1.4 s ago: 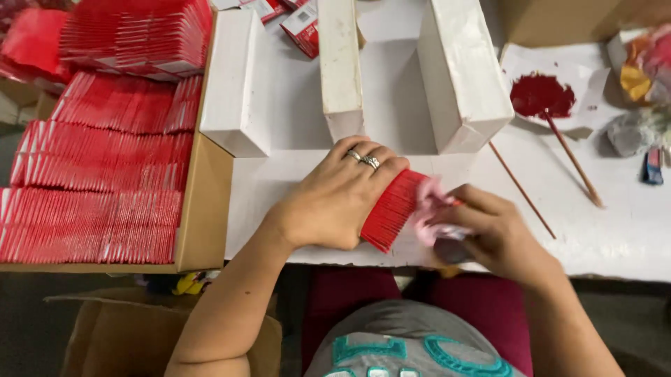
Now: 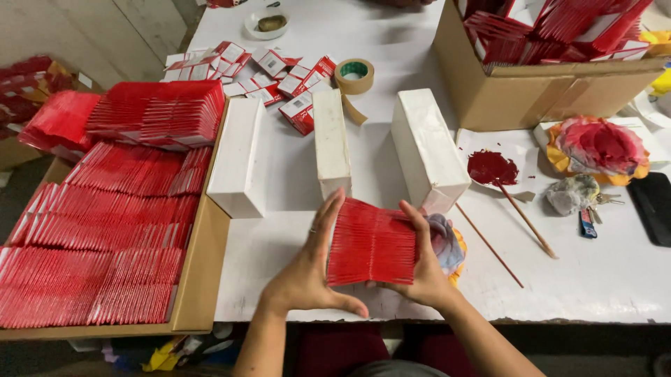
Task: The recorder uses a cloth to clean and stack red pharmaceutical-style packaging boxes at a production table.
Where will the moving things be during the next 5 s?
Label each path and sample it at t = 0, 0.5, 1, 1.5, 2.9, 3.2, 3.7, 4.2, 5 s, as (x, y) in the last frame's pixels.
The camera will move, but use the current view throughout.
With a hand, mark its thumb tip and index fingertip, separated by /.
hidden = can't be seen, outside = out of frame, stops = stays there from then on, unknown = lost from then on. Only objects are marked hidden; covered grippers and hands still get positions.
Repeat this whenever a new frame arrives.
stack of flattened red cartons: (372, 244) (371, 247) (320, 250) (322, 259) (325, 265) (324, 267) (325, 269) (327, 265) (330, 265)
stained pink and yellow cloth: (447, 247) (447, 247) (439, 247) (427, 255) (381, 277) (383, 278) (380, 285) (543, 95) (508, 58)
left hand: (368, 321)/(341, 196) (380, 292)/(350, 221) (359, 288)/(354, 230) (360, 291)/(366, 241) (366, 291)/(372, 228) (367, 293)/(373, 224) (367, 299)/(374, 223) (365, 298)/(372, 211) (368, 298)/(374, 213)
right hand: (372, 285)/(408, 203) (375, 286)/(410, 196) (446, 245)/(460, 207) (439, 241)/(442, 240) (369, 270)/(369, 261) (370, 268)/(370, 259) (369, 264)/(365, 247) (536, 48)/outside (491, 18)/outside

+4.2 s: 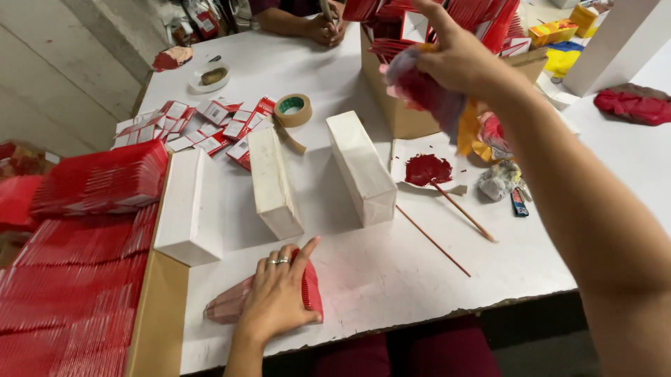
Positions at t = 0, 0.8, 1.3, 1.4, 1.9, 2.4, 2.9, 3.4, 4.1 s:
stained pink and yellow cloth: (435, 96) (398, 69) (353, 281) (353, 282) (332, 292) stops
right hand: (420, 56)/outside (374, 38)/(370, 19) (349, 257)/(334, 238) (349, 258)/(337, 240) (318, 273)/(317, 262) (322, 272)/(320, 260) (320, 270)/(314, 258) (317, 265)/(312, 252) (319, 267)/(313, 258)

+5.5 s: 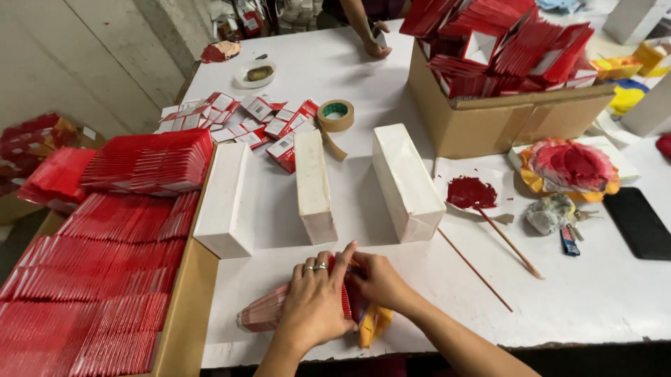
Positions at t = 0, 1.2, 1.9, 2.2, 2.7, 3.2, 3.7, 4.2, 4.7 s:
stack of flattened red cartons: (300, 304) (328, 293) (332, 271) (331, 274) (320, 286) (320, 291) (308, 298) (340, 291) (350, 297)
stained pink and yellow cloth: (367, 309) (357, 271) (370, 294) (372, 302) (386, 309) (386, 321) (429, 277) (418, 279) (418, 279)
left hand: (352, 327)/(350, 240) (371, 335)/(310, 254) (363, 308)/(279, 247) (367, 318)/(281, 239) (365, 323)/(360, 234) (364, 302)/(358, 232) (362, 330)/(352, 234) (404, 334)/(387, 230) outside
right hand: (351, 278)/(342, 261) (376, 304)/(356, 292) (389, 316)/(355, 305) (390, 322)/(362, 305) (397, 319)/(394, 304) (385, 328)/(389, 308) (420, 267)/(415, 249) (368, 333)/(380, 259) (361, 329)/(376, 253)

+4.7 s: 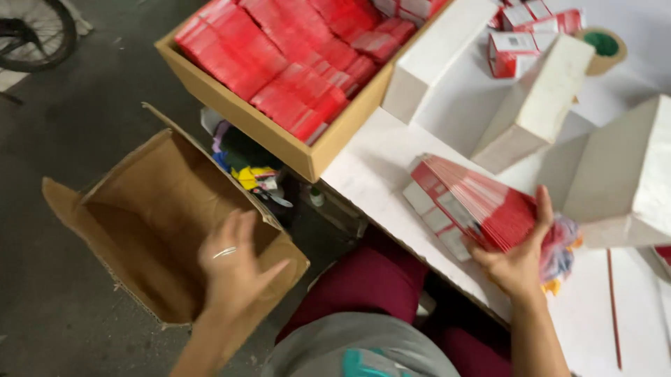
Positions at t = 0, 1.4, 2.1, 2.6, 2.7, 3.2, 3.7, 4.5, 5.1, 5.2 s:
stack of flattened red cartons: (480, 209) (474, 166) (495, 196) (560, 146) (567, 147) (581, 171) (569, 156) (536, 214) (517, 201) (512, 199)
empty brown cardboard box: (173, 225) hidden hidden outside outside outside outside hidden hidden hidden
left hand: (288, 266)/(258, 222) (499, 172)/(520, 159) outside outside outside outside outside (489, 233)/(539, 155) (500, 250)/(550, 172) (499, 250)/(553, 174)
right hand: (467, 240)/(550, 192) (453, 209)/(529, 143) (492, 179)/(563, 125) (511, 173)/(597, 121) (518, 167)/(606, 121) (539, 186)/(624, 147) (600, 235)/(644, 222) (495, 251)/(616, 211) (481, 241)/(604, 195) (476, 239)/(598, 198)

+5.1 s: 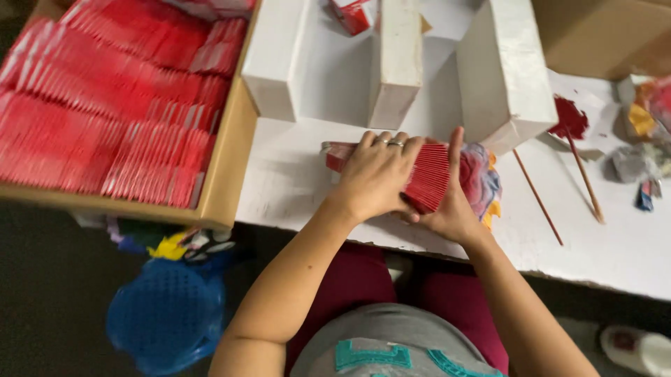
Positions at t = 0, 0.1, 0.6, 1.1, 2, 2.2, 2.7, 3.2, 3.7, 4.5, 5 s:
stack of flattened red cartons: (404, 173) (399, 173) (382, 172) (397, 177) (387, 181) (379, 180) (389, 182) (386, 181) (377, 178) (377, 179) (384, 191)
stained pink and yellow cloth: (479, 185) (479, 185) (479, 185) (479, 185) (479, 185) (479, 185) (464, 187) (459, 191) (432, 183) (434, 206) (456, 183)
left hand: (412, 221)/(413, 136) (412, 221)/(415, 138) (386, 248)/(389, 212) (285, 278)/(279, 263) (352, 255)/(302, 194) (413, 224)/(388, 132) (421, 231)/(400, 150) (419, 229)/(399, 146) (415, 224)/(402, 146) (410, 220)/(403, 141) (417, 229)/(405, 152)
right hand: (397, 218)/(462, 133) (392, 219)/(457, 139) (395, 209)/(398, 175) (403, 223)/(401, 195) (389, 223)/(403, 159) (394, 221)/(399, 163) (462, 202)/(487, 167) (467, 192)/(479, 180) (451, 198)/(452, 183) (451, 220)/(444, 204) (454, 193)/(457, 177)

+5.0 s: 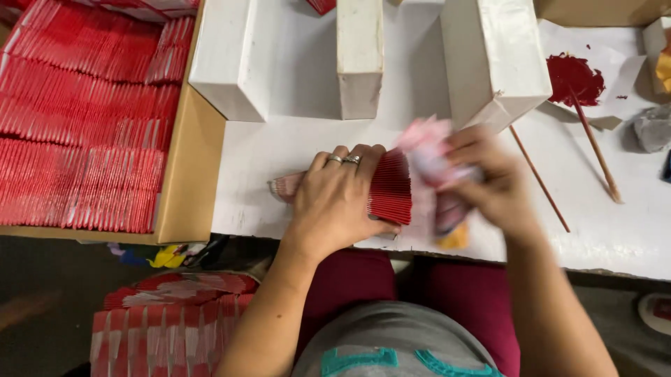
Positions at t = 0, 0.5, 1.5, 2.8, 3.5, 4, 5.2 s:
stack of flattened red cartons: (356, 188) (361, 186) (363, 190) (420, 302) (384, 276) (388, 286) (372, 202)
stained pink and yellow cloth: (438, 176) (438, 154) (435, 142) (397, 220) (413, 192) (423, 175) (423, 163)
left hand: (394, 228)/(378, 145) (395, 234)/(376, 151) (400, 235)/(377, 150) (363, 312)/(429, 251) (365, 288)/(423, 234) (365, 296)/(421, 229) (401, 238)/(388, 166)
right hand: (437, 186)/(441, 168) (434, 174)/(431, 159) (426, 149)/(422, 137) (421, 234)/(398, 231) (427, 198)/(412, 187) (429, 188)/(419, 179) (420, 164)/(414, 150)

